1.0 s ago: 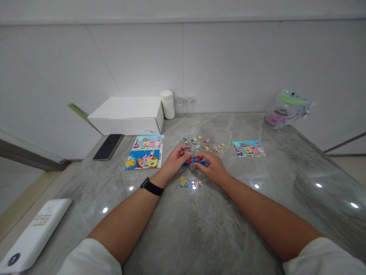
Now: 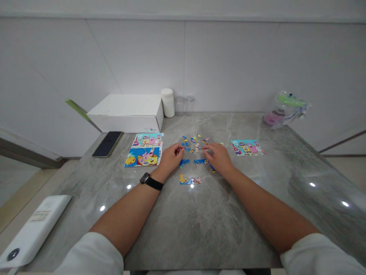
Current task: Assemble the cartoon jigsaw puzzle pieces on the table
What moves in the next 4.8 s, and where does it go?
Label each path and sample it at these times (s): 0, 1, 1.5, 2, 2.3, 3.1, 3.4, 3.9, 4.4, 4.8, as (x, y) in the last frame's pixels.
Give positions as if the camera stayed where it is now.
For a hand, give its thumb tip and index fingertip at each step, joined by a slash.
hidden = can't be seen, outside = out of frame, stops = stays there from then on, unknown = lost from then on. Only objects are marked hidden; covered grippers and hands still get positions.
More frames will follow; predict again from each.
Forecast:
blue jigsaw piece: (183, 150) (188, 159) (188, 161) (188, 161) (191, 162) (191, 162) (192, 162) (192, 162) (197, 161) (197, 161)
left hand: (183, 150)/(184, 151) (188, 160)/(185, 161) (187, 160)/(185, 162) (188, 161)/(185, 162) (187, 161)/(185, 162) (188, 161)/(185, 162) (188, 161)/(185, 162) (189, 161)/(186, 162) (192, 161)/(193, 161) (194, 165)/(198, 164)
right hand: (204, 151)/(202, 150) (194, 156)/(191, 155) (191, 159)/(189, 161) (190, 161)/(190, 161) (196, 157)/(195, 156) (197, 162)/(196, 160) (196, 163)/(195, 161) (197, 163)/(196, 161) (207, 157)/(205, 156) (205, 163)/(202, 160)

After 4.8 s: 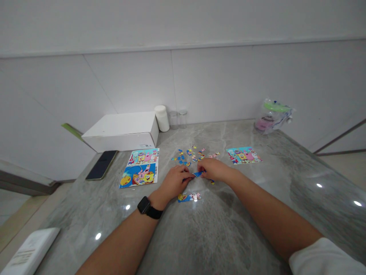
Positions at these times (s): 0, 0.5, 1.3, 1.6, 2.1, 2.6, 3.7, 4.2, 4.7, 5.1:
left hand: (191, 179)/(196, 178) (189, 179)/(197, 177) (188, 170)/(188, 173) (182, 164)/(174, 176) (176, 159)/(170, 170) (171, 156)/(168, 167) (173, 157)/(171, 168) (164, 152)/(170, 161) (162, 153)/(171, 167) (171, 155)/(174, 167)
right hand: (202, 176)/(200, 173) (201, 176)/(199, 173) (201, 171)/(199, 170) (202, 156)/(200, 157) (211, 148)/(209, 149) (211, 149)/(209, 149) (208, 153)/(204, 152) (206, 152)/(203, 151) (193, 149)/(190, 149) (195, 149)/(194, 148)

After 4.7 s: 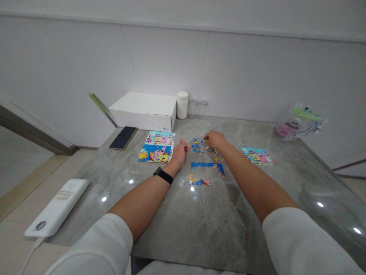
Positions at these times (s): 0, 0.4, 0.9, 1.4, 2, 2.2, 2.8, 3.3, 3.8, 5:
yellow jigsaw piece: (205, 139) (208, 137) (210, 149) (213, 160) (214, 179) (216, 183) stops
left hand: (182, 137)/(187, 152) (189, 141)/(189, 153) (205, 155)/(202, 156) (213, 161)/(209, 165) (213, 179)/(208, 183) (214, 181)/(211, 185) (204, 184)/(208, 179) (199, 179)/(188, 182) (196, 158)/(186, 165) (196, 146)/(189, 150)
right hand: (207, 141)/(204, 140) (209, 141)/(208, 140) (211, 149)/(212, 152) (216, 160)/(215, 164) (218, 182)/(213, 179) (220, 186)/(213, 182) (221, 187)/(216, 181) (240, 177)/(235, 172) (234, 154)/(228, 152) (232, 144)/(231, 145)

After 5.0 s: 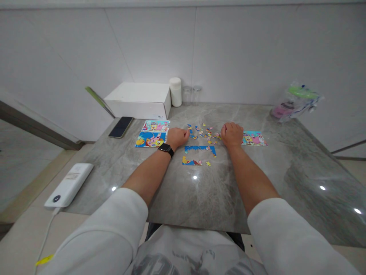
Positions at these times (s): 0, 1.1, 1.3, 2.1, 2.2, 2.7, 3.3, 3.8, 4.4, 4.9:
yellow jigsaw piece: (208, 163) (208, 163) (213, 164) (215, 160) stops
blue corner jigsaw piece: hidden (190, 126) (190, 126) (190, 126) (190, 126) (190, 126) (190, 126) (190, 126) (194, 125) (187, 149)
left hand: (189, 130)/(184, 135) (186, 128)/(182, 136) (188, 128)/(183, 138) (210, 157)/(212, 156) (210, 158)/(212, 157) (211, 161)/(215, 160) (194, 134)/(198, 133) (187, 130)/(190, 129) (192, 126)/(194, 124) (185, 152)/(189, 152)
right hand: (225, 127)/(225, 128) (212, 166)/(209, 164) (214, 167)/(213, 163) (217, 162)/(215, 159) (216, 161)/(214, 158) (217, 161)/(216, 160) (219, 159)/(216, 158) (217, 161)/(213, 156) stops

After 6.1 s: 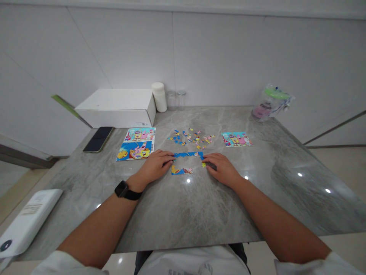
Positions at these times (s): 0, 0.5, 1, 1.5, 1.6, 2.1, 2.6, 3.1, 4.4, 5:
left hand: (172, 162)/(178, 160) (165, 152)/(169, 153) (161, 152)/(166, 148) (161, 154)/(167, 149) (161, 154)/(167, 149) (161, 154)/(168, 151) (161, 156)/(169, 154) stops
right hand: (208, 166)/(202, 163) (211, 162)/(205, 154) (210, 150)/(206, 147) (193, 135)/(189, 135) (191, 137)/(189, 138) (191, 138)/(190, 138) (191, 139)/(190, 138) (192, 135)/(191, 136) (192, 135)/(191, 135) (190, 131)/(191, 130)

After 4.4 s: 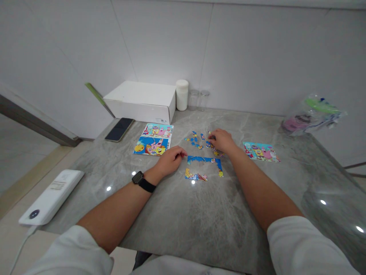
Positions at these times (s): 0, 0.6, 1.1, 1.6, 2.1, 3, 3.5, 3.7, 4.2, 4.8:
blue and yellow jigsaw piece: (209, 137) (208, 134) (206, 141) (191, 159) (189, 158) (189, 162) (188, 167) stops
left hand: (178, 157)/(185, 157) (178, 157)/(186, 157) (180, 153)/(183, 154) (191, 161)/(187, 163) (191, 157)/(186, 162) (191, 161)/(187, 165) (187, 173)/(183, 170) stops
right hand: (209, 140)/(208, 138) (209, 135)/(209, 134) (206, 143)/(206, 141) (193, 160)/(192, 155) (194, 162)/(194, 157) (193, 161)/(190, 159) (193, 163)/(190, 160) (192, 166)/(188, 164) (191, 169)/(189, 170) (190, 169)/(190, 171)

